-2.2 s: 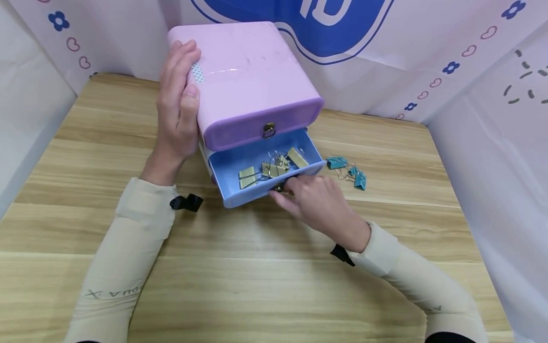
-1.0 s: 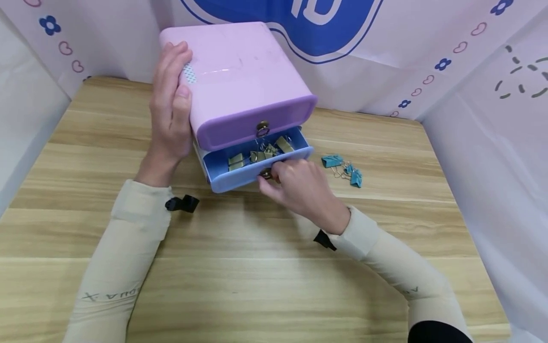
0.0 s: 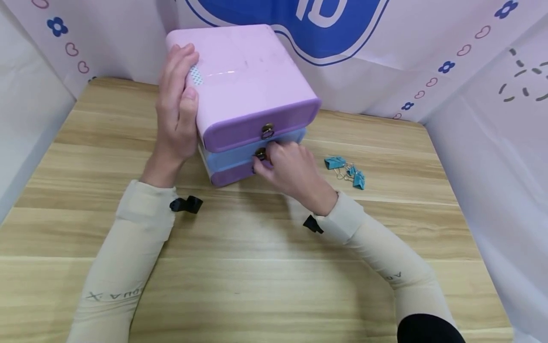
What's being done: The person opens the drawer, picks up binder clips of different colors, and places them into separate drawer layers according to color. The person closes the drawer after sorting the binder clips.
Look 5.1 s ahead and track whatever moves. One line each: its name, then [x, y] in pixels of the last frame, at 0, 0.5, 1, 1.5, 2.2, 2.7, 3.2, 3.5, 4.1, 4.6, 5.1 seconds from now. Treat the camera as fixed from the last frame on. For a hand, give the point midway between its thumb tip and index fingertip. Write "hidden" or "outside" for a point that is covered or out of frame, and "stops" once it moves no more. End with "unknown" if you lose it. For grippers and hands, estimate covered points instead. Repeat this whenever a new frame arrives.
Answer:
purple drawer: [263, 128] [263, 128] [263, 128] [263, 128] [264, 131] [268, 139] [271, 146] [272, 149] stops
right hand: [259, 163] [264, 165] [269, 148] [264, 142] [267, 147] [273, 160] [279, 172] [282, 178] [283, 185] [284, 183] [309, 178]

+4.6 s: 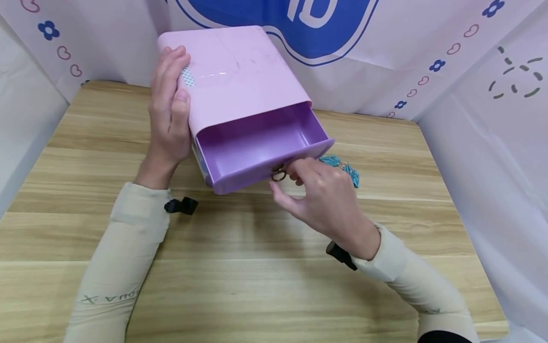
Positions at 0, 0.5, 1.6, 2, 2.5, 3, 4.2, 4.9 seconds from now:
large teal binder clip: [355, 179] [355, 179] [355, 179] [355, 179] [353, 176] [353, 175] [355, 169] [358, 152]
right hand: [277, 183] [302, 177] [345, 177] [346, 176] [343, 181] [344, 181] [346, 175] [348, 160]

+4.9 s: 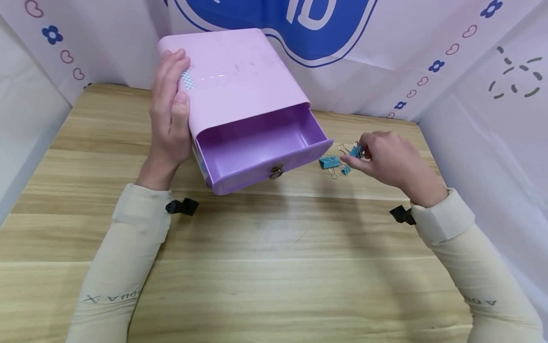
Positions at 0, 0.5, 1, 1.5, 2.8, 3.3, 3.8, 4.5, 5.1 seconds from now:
large teal binder clip: [356, 152] [357, 126] [334, 113] [305, 119] [292, 142] stops
right hand: [347, 160] [349, 137] [328, 125] [299, 131] [353, 125] [350, 149] [345, 164] [341, 173] [339, 173]

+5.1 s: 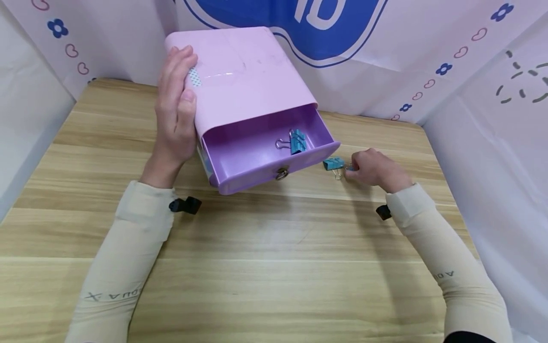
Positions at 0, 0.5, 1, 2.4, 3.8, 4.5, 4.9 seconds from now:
small teal binder clip: [350, 169] [355, 165] [362, 159] [353, 122] [271, 160] stops
right hand: [343, 174] [349, 169] [352, 165] [345, 130] [303, 126] [356, 117] [354, 128]

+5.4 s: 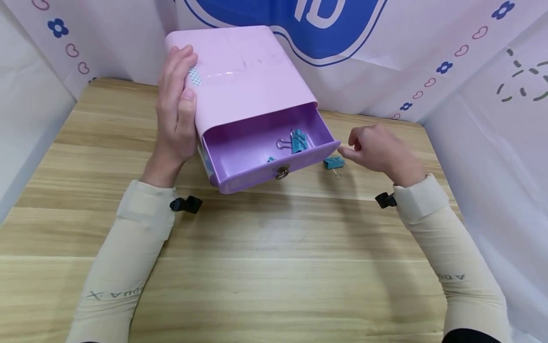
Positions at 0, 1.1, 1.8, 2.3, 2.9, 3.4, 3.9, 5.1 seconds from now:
large teal binder clip: [334, 163] [333, 160] [330, 161] [332, 161] [345, 149] [354, 132] [357, 117] [269, 130]
right hand: [339, 149] [328, 169] [317, 158] [321, 166] [339, 155] [350, 139] [351, 125] [268, 138]

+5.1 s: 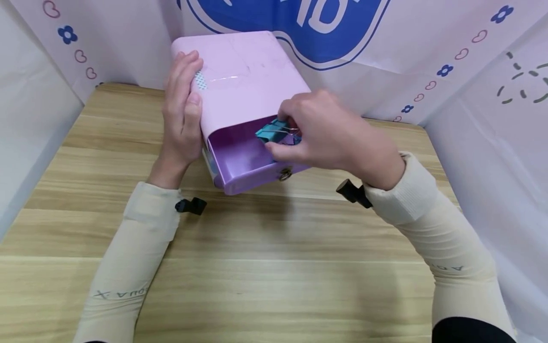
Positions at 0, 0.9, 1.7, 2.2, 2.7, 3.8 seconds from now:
purple drawer: [273, 154] [273, 154] [273, 154] [273, 151] [270, 146] [265, 133]
large teal binder clip: [273, 131] [259, 151] [259, 151] [259, 151] [259, 151] hidden
right hand: [272, 140] [300, 132] [302, 178] [297, 167] [288, 156] [276, 137]

